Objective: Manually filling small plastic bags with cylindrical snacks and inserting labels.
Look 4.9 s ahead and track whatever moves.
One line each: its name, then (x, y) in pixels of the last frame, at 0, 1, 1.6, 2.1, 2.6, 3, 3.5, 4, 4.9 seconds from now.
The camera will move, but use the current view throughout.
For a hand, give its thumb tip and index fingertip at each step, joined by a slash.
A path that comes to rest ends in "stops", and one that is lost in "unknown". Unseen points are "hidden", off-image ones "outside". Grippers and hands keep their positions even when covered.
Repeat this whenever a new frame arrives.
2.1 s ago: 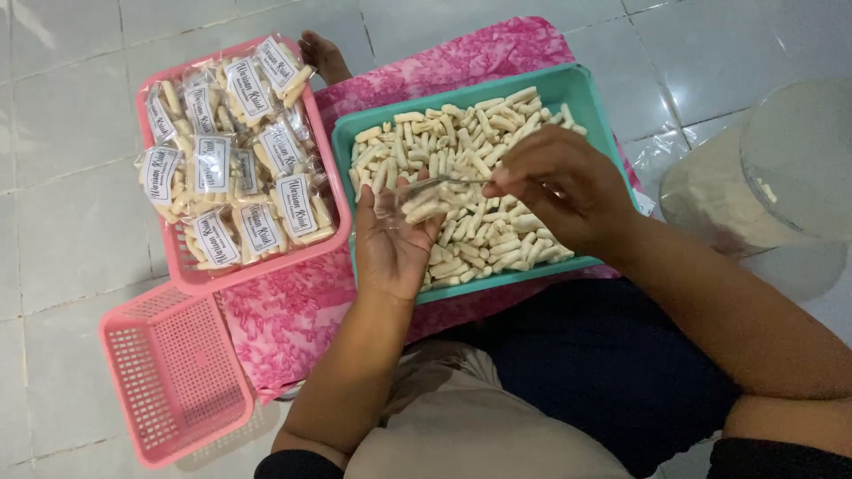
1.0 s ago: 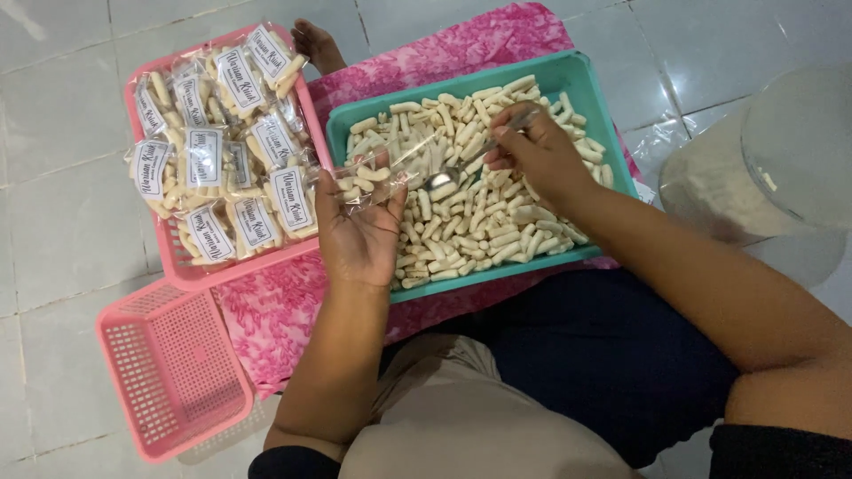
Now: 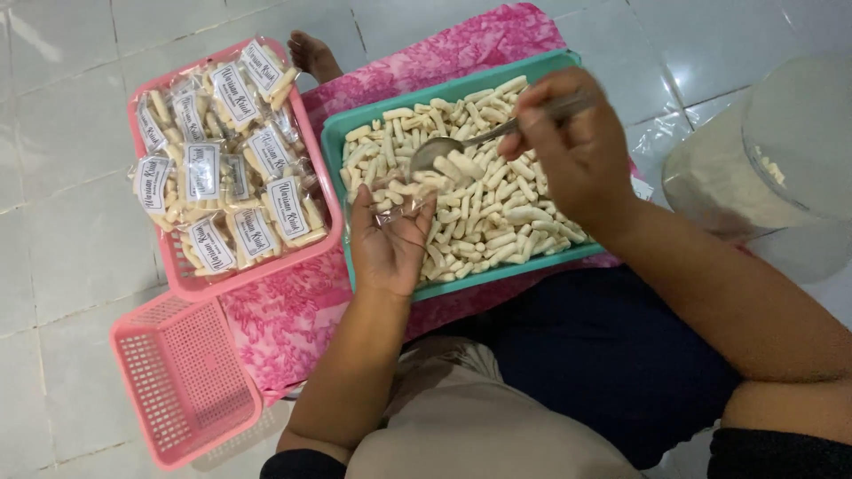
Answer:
metal spoon: (495, 132) (467, 190) (487, 143) (519, 124) (501, 137) (480, 169) (475, 222) (471, 263) (471, 263)
small clear plastic bag of snacks: (403, 196) (409, 198) (372, 192) (367, 192) (415, 185) (414, 189) (405, 184) (425, 194) (472, 179)
left hand: (362, 189)/(382, 179) (372, 187)/(410, 178) (344, 187)/(359, 163) (336, 192)/(361, 165) (376, 189)/(411, 169) (373, 185)/(419, 183) (358, 188)/(393, 169) (383, 190)/(428, 188) (442, 227)/(428, 194)
right hand: (528, 115)/(528, 102) (499, 188)/(488, 187) (497, 126)/(490, 124) (552, 92)/(548, 77) (533, 125)/(535, 103) (509, 171)/(505, 161) (495, 230)/(469, 241) (474, 196)/(455, 189) (527, 133)/(517, 133)

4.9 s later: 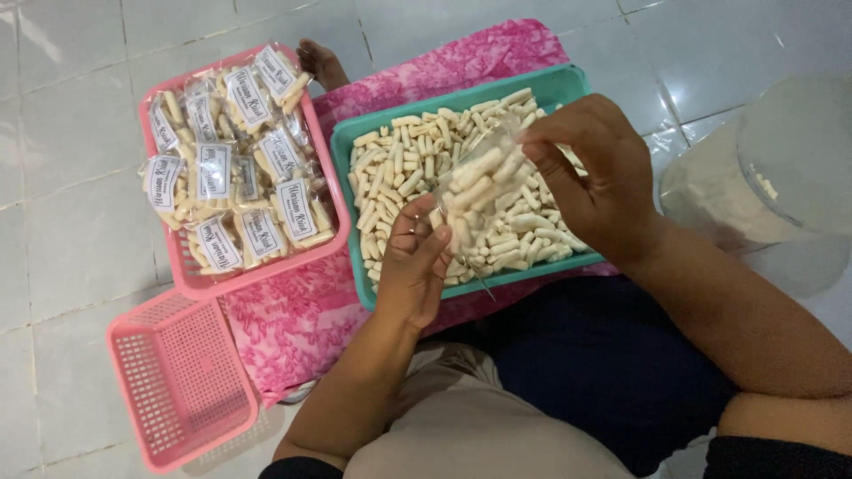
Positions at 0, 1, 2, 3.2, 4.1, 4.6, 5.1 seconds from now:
small clear plastic bag of snacks: (477, 184) (454, 223) (458, 237) (446, 219) (444, 220) (449, 213) (415, 196)
left hand: (445, 231)/(432, 198) (452, 230)/(444, 209) (460, 236)/(469, 218) (449, 225)/(450, 204) (434, 219)/(438, 201) (455, 229)/(452, 206) (433, 231)/(426, 208)
right hand: (533, 139)/(523, 139) (479, 214)/(465, 212) (481, 208)/(464, 211) (466, 197)/(462, 203) (464, 210)/(461, 201) (466, 199)/(463, 194) (465, 228)/(464, 220)

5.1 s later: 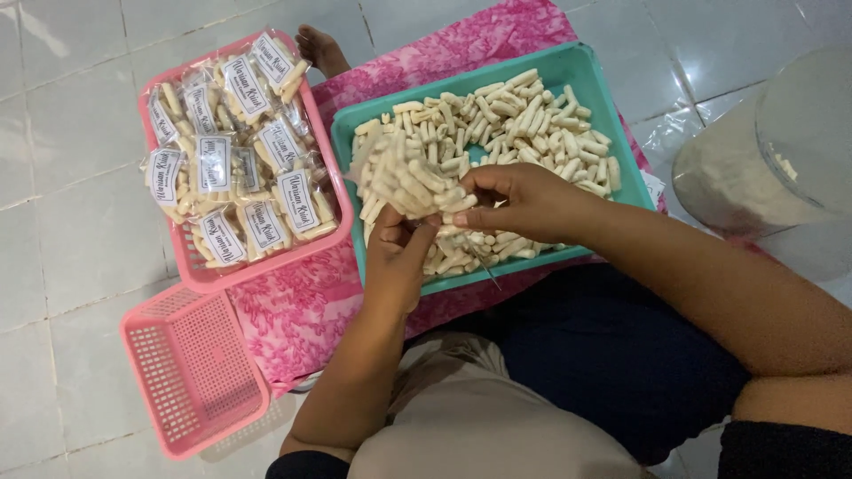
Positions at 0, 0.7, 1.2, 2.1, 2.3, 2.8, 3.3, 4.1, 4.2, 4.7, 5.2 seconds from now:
small clear plastic bag of snacks: (415, 186) (440, 219) (443, 230) (452, 221) (453, 225) (451, 227) (450, 230) (450, 224) (451, 224) (470, 230) (404, 206)
left hand: (434, 222)/(427, 199) (417, 204)/(421, 174) (432, 207)/(434, 197) (442, 217)/(427, 190) (443, 218)/(426, 185) (434, 210)/(437, 207) (419, 205)/(432, 199) (458, 228)/(452, 200) (461, 233)/(455, 205) (481, 280)/(473, 238) (440, 258)/(421, 223)
right hand: (466, 218)/(465, 210) (462, 214)/(456, 205) (457, 214)/(452, 200) (461, 216)/(466, 199) (458, 223)/(458, 207) (461, 210)/(452, 205) (465, 202)/(457, 193) (467, 184)/(455, 168) (461, 200)/(455, 168) (490, 201)/(485, 198) (670, 181)/(683, 166)

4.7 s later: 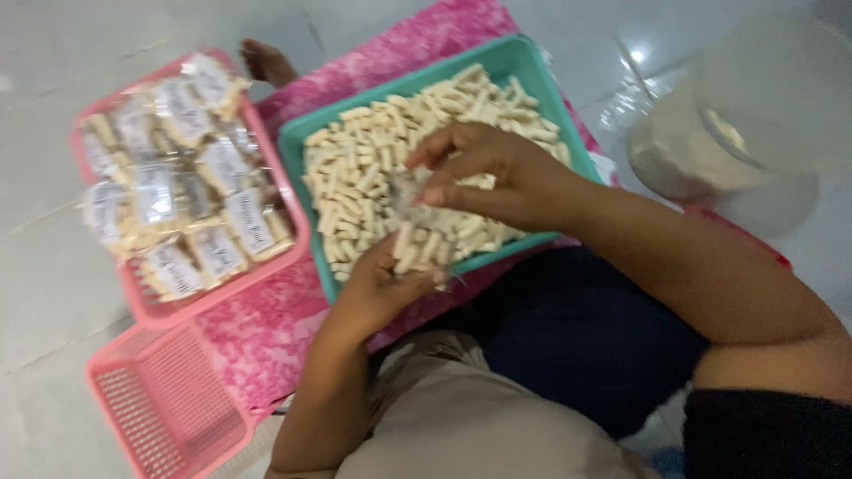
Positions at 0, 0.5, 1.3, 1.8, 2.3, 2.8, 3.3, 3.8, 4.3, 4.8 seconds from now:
small clear plastic bag of snacks: (421, 233) (356, 215) (388, 221) (391, 228) (373, 221) (362, 236) (391, 258) (399, 266) stops
white printed paper label: hidden hidden hidden (615, 142) (649, 94) (454, 146) (389, 173) (408, 204) (411, 187) (404, 237)
left hand: (441, 280)/(430, 239) (398, 263)/(377, 230) (415, 265)/(398, 235) (408, 277)/(400, 235) (395, 275)/(383, 224) (380, 284)/(368, 235) (402, 308)/(397, 249) (400, 319)/(399, 256) (400, 314)/(399, 259) (402, 310)/(403, 255)
right hand: (430, 203)/(425, 200) (615, 160)/(626, 145) (600, 162)/(602, 141) (616, 159)/(621, 138) (659, 86)/(649, 122) (496, 133)/(486, 113) (410, 163)/(384, 134) (441, 198)/(429, 203) (454, 191)/(440, 203) (427, 236)/(420, 207)

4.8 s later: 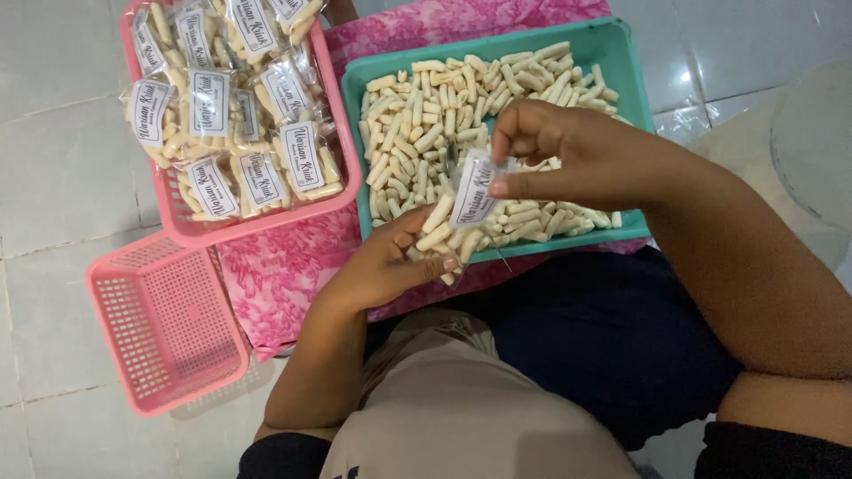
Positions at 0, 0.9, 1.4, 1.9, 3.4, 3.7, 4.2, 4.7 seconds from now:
small clear plastic bag of snacks: (459, 220) (461, 223) (458, 223) (459, 213) (446, 214) (448, 224) (447, 223) (443, 216)
white printed paper label: (477, 190) (481, 201) (473, 209) (463, 206) (441, 224) (446, 236) (447, 233) (441, 229)
left hand: (447, 268)/(459, 213) (448, 267)/(456, 212) (446, 260)/(450, 204) (444, 273)/(447, 191) (457, 252)/(446, 180) (459, 252)/(450, 180) (456, 250)/(454, 199) (452, 244)/(451, 202)
right hand: (504, 194)/(501, 163) (495, 211)/(444, 149) (494, 222)/(444, 147) (493, 218)/(446, 118) (474, 217)/(438, 142) (474, 222)/(432, 152) (476, 225)/(441, 178) (465, 215)/(438, 121)

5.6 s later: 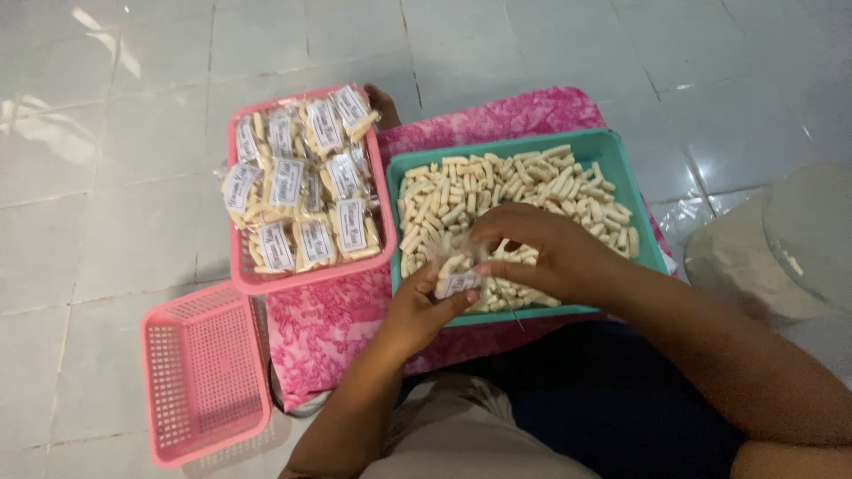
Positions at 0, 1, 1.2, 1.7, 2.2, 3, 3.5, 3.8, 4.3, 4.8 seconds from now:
small clear plastic bag of snacks: (459, 273) (470, 300) (471, 302) (472, 296) (460, 295) (455, 299) (465, 294) (462, 294) (446, 268) (449, 261)
white printed paper label: (459, 283) (466, 310) (464, 313) (472, 307) (458, 307) (452, 313) (466, 304) (462, 306) (447, 283) (454, 274)
left hand: (471, 299)/(466, 261) (470, 283)/(467, 271) (466, 282)/(464, 277) (455, 287)/(457, 277) (448, 284)/(447, 279) (438, 281)/(438, 274) (457, 292)/(449, 279) (447, 286)/(444, 280) (419, 274)/(417, 271) (422, 265)/(425, 268)
right hand: (487, 265)/(472, 238) (491, 271)/(483, 271) (490, 283)/(478, 272) (497, 282)/(488, 277) (495, 295)/(482, 277) (491, 307)/(493, 299) (495, 289)/(482, 282) (494, 280)/(475, 273) (477, 266)/(465, 246) (475, 236)/(463, 239)

